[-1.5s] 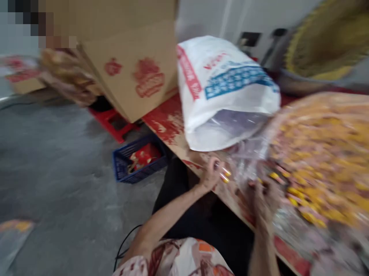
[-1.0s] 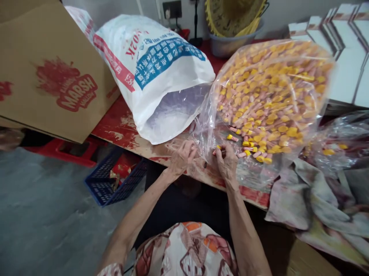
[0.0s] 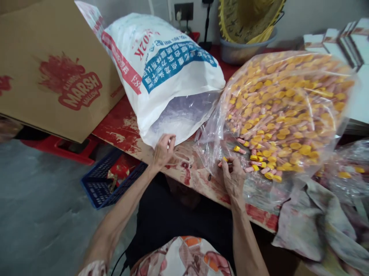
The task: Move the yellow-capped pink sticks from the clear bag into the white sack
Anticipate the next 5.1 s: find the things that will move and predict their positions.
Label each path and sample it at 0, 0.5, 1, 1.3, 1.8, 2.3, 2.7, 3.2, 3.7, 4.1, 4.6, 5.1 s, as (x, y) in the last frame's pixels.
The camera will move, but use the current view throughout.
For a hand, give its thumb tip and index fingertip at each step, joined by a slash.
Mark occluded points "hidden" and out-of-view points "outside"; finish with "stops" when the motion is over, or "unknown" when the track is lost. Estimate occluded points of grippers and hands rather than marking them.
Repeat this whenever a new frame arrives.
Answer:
yellow-capped pink stick: (223, 161) (223, 155) (228, 150) (215, 158) (210, 159) (207, 161) (204, 161) (200, 161) (195, 161) (200, 163) hidden hidden
yellow-capped pink stick: (239, 150) (239, 150) (239, 150) (239, 150) (239, 150) (237, 149) (218, 149) (215, 150) (210, 149) (207, 154) (205, 156) (204, 158)
yellow-capped pink stick: hidden hidden hidden hidden hidden hidden (241, 161) (241, 161) (241, 161) (241, 161) (243, 160) (227, 159)
right hand: (224, 159)/(223, 162) (224, 157)/(222, 157) (230, 147)/(225, 151) (221, 155)/(214, 159) (236, 158)/(229, 153) (238, 152)/(234, 146) (219, 151)/(214, 148) (215, 151)/(212, 150) (217, 145)/(210, 150) (216, 153)/(209, 156) (244, 161)/(240, 157) (226, 160)/(223, 160)

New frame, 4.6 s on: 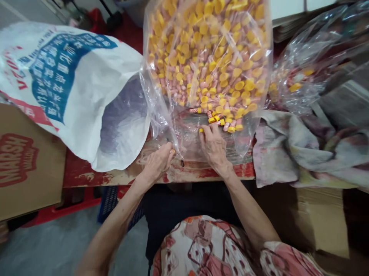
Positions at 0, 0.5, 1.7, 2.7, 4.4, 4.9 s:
yellow-capped pink stick: (202, 130) (184, 141) (174, 146) hidden hidden hidden
yellow-capped pink stick: (195, 110) (195, 110) (195, 110) (197, 111) (181, 137) (170, 138)
left hand: (171, 152)/(171, 153) (167, 156)/(166, 157) (132, 139)/(129, 133) (171, 150)/(170, 153) unknown
right hand: (203, 132)/(199, 128) (183, 143)/(182, 144) (174, 142)/(176, 147) (200, 121)/(192, 114) (179, 140)/(179, 140) (168, 144)/(169, 143)

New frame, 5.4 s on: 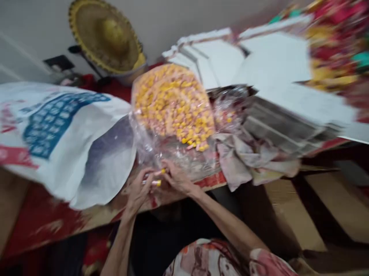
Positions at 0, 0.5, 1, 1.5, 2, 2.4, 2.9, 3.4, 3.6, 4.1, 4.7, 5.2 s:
yellow-capped pink stick: hidden hidden hidden (186, 151) (166, 170) (164, 174) (164, 171) (162, 183) (165, 183) (168, 178) hidden hidden
left hand: (153, 176)/(151, 176) (163, 172)/(163, 174) (158, 180)/(159, 181) (160, 183)/(161, 181) (154, 208)/(153, 209) (155, 220)/(153, 215) (119, 182)/(121, 175) (152, 184)/(152, 184) (162, 183)/(161, 183) (170, 177)/(169, 177) (158, 182)/(161, 174) (133, 169)/(134, 167)
right hand: (162, 172)/(156, 168) (178, 167)/(172, 165) (183, 166)/(177, 162) (190, 153)/(188, 150) (166, 170)/(166, 171) (164, 173)/(166, 175) (163, 174)/(163, 171) (162, 185)/(163, 182) (165, 186)/(163, 182) (181, 149)/(179, 144) (167, 162)/(164, 161) (165, 163)/(161, 164)

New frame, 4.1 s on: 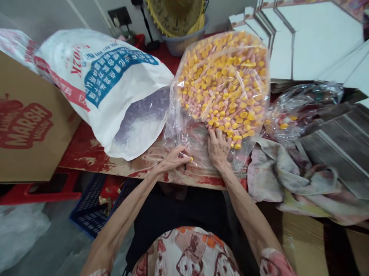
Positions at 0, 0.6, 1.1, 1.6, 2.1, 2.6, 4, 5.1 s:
yellow-capped pink stick: hidden hidden hidden hidden hidden hidden (215, 136) (188, 149)
left hand: (191, 157)/(189, 157) (179, 157)/(184, 152) (159, 137)/(161, 135) (142, 126)/(147, 119) (136, 142)/(142, 132) (144, 137)/(145, 133) unknown
right hand: (211, 135)/(209, 129) (193, 143)/(189, 140) (190, 143)/(186, 142) (190, 142)/(187, 141) (191, 144)/(188, 139) (188, 145)/(185, 146) (219, 144)/(214, 137) (189, 149)/(188, 148)

